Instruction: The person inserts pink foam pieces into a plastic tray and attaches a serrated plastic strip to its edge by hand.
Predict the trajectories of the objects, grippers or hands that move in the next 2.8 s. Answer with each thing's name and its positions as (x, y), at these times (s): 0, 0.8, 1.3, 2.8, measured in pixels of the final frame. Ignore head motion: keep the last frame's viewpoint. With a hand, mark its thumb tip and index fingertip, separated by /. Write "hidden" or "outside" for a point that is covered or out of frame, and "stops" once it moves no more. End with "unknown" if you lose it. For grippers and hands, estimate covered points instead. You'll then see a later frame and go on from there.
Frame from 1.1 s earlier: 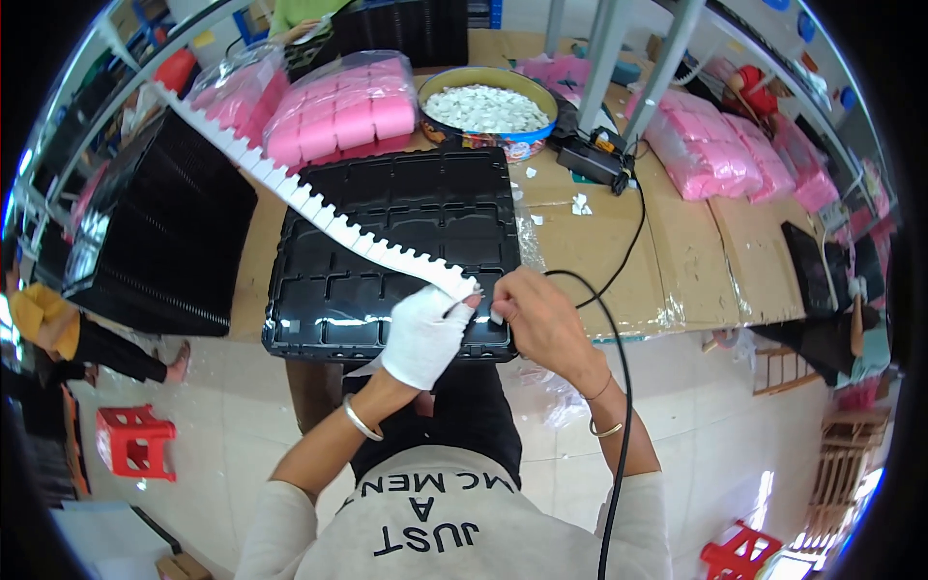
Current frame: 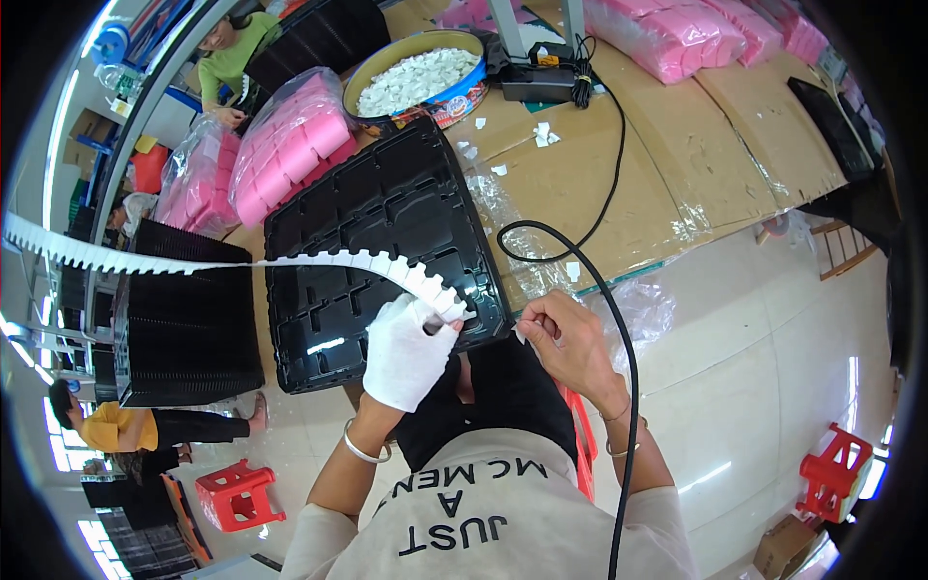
white serrated strip: (258, 262) (234, 307) (223, 265) (225, 276)
left hand: (452, 323)/(450, 308) (441, 329)/(439, 329) (437, 301)/(430, 296) (453, 318)/(449, 315)
right hand: (526, 326)/(532, 321) (526, 327)/(533, 324) (534, 329)/(540, 325) (506, 333)/(514, 323)

